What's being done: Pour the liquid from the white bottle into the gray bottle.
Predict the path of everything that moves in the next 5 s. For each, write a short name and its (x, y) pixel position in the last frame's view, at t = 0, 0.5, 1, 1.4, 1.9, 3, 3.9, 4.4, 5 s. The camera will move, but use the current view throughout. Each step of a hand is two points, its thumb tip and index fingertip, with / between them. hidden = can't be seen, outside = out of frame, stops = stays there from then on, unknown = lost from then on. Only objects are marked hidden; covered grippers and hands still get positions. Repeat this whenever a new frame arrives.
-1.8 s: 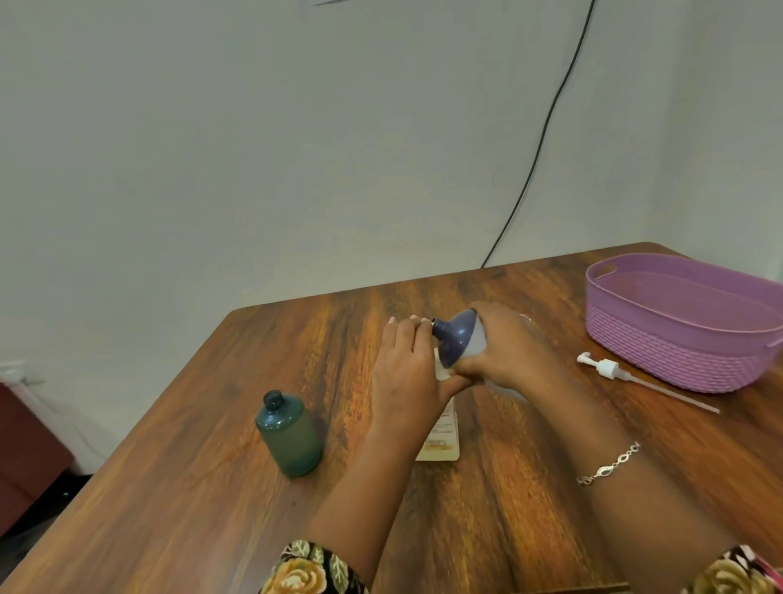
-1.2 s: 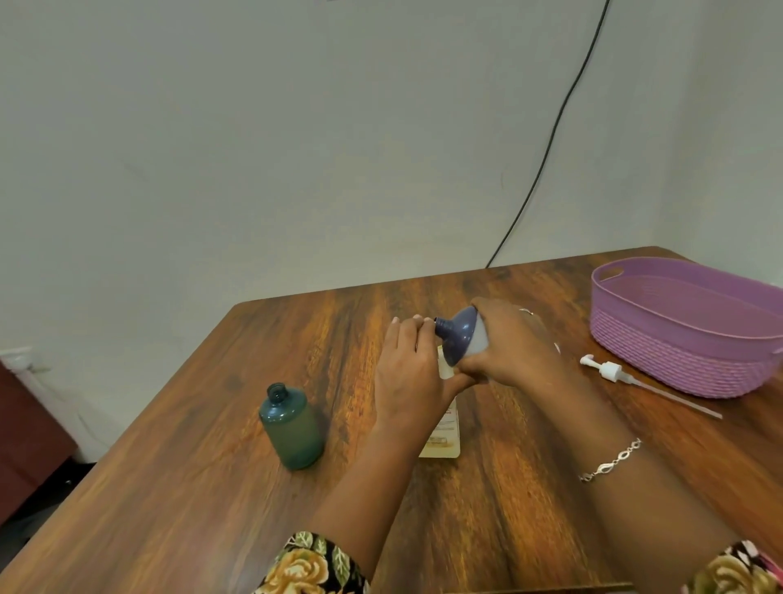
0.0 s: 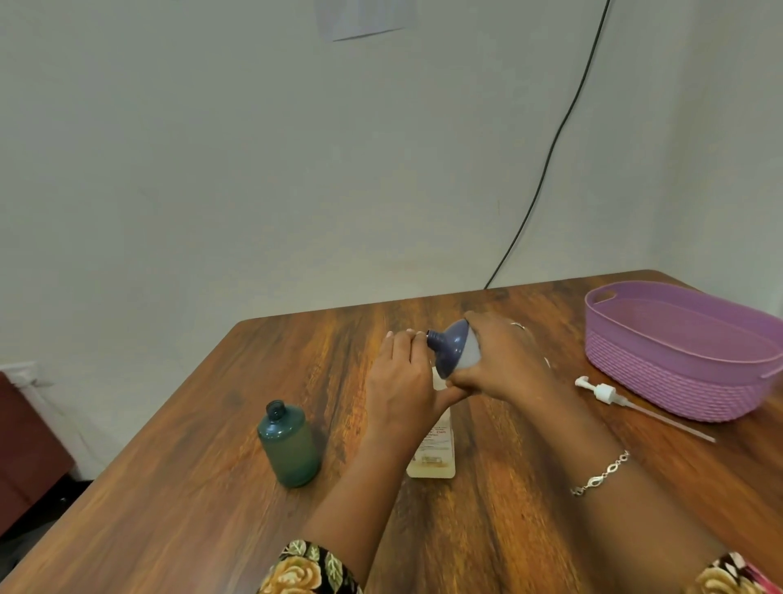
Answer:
translucent gray bottle with blue-purple top: (476, 359) (478, 361) (479, 361) (484, 360) (483, 364) stops
left hand: (478, 386)/(422, 346) (482, 392)/(425, 350) (483, 403)/(429, 359) (486, 388)/(429, 342) (480, 397)/(425, 355) (486, 398)/(429, 351) (485, 399)/(430, 358) (489, 393)/(433, 352) (486, 387)/(430, 346)
right hand: (445, 374)/(461, 321) (447, 381)/(459, 323) (444, 377)/(459, 327) (452, 377)/(459, 331) (454, 379)/(461, 335) (453, 390)/(461, 341) (454, 390)/(459, 339) (456, 388)/(461, 343) (456, 383)/(461, 339)

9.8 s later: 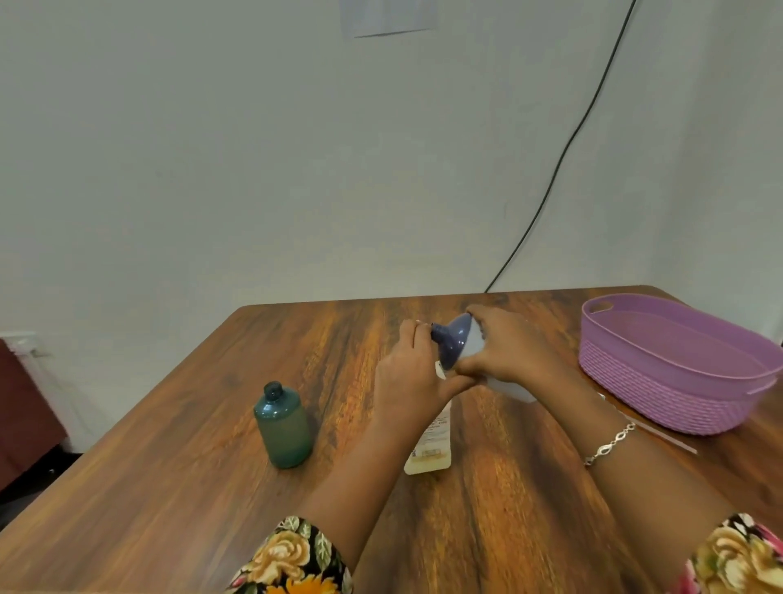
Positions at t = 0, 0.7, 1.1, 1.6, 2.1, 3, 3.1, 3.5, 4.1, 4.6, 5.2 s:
left hand: (481, 375)/(433, 336) (478, 394)/(431, 350) (479, 388)/(430, 347) (479, 391)/(429, 350) (483, 393)/(431, 352) (481, 390)/(431, 347) (481, 391)/(430, 347) (482, 391)/(428, 347) (481, 386)/(430, 346) stops

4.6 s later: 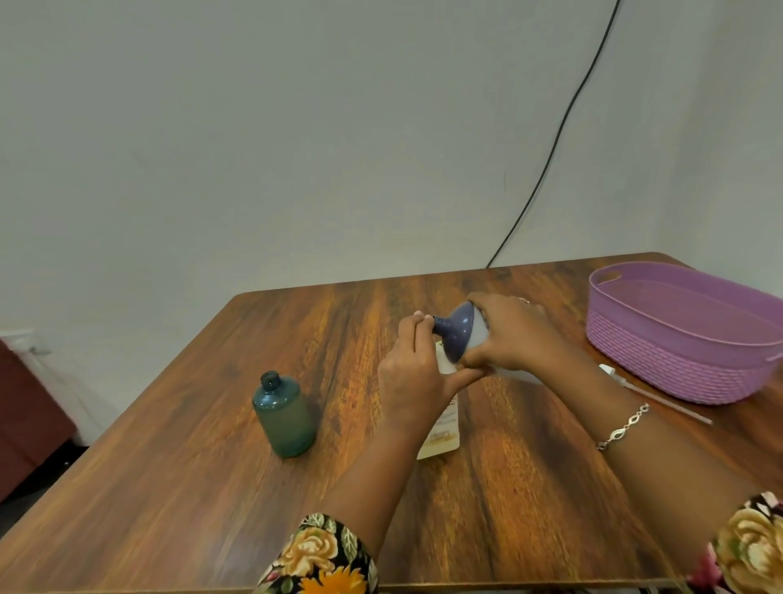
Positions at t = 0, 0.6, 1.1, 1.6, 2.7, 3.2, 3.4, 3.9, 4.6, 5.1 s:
left hand: (489, 368)/(430, 327) (489, 363)/(430, 325) (487, 363)/(432, 319) (487, 359)/(433, 321) (487, 357)/(433, 320) (487, 355)/(433, 320) (487, 368)/(431, 325) (488, 366)/(432, 324) (492, 366)/(432, 323) (487, 348)/(434, 317)

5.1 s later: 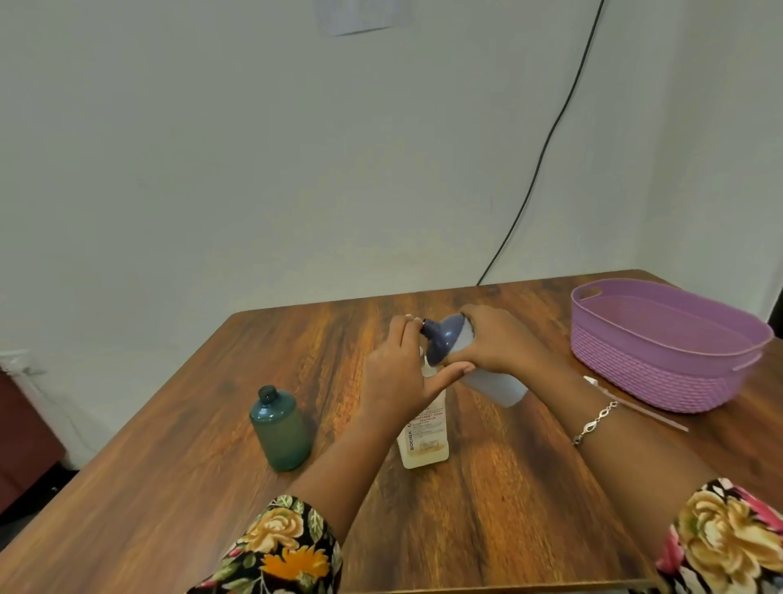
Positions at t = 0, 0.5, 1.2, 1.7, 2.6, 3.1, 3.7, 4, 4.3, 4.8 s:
left hand: (471, 358)/(423, 330) (472, 349)/(423, 332) (459, 335)/(424, 333) (458, 336)/(423, 338) (401, 309)/(396, 315) (401, 315)/(408, 320) (409, 319)/(417, 322) (408, 325)/(416, 326) stops

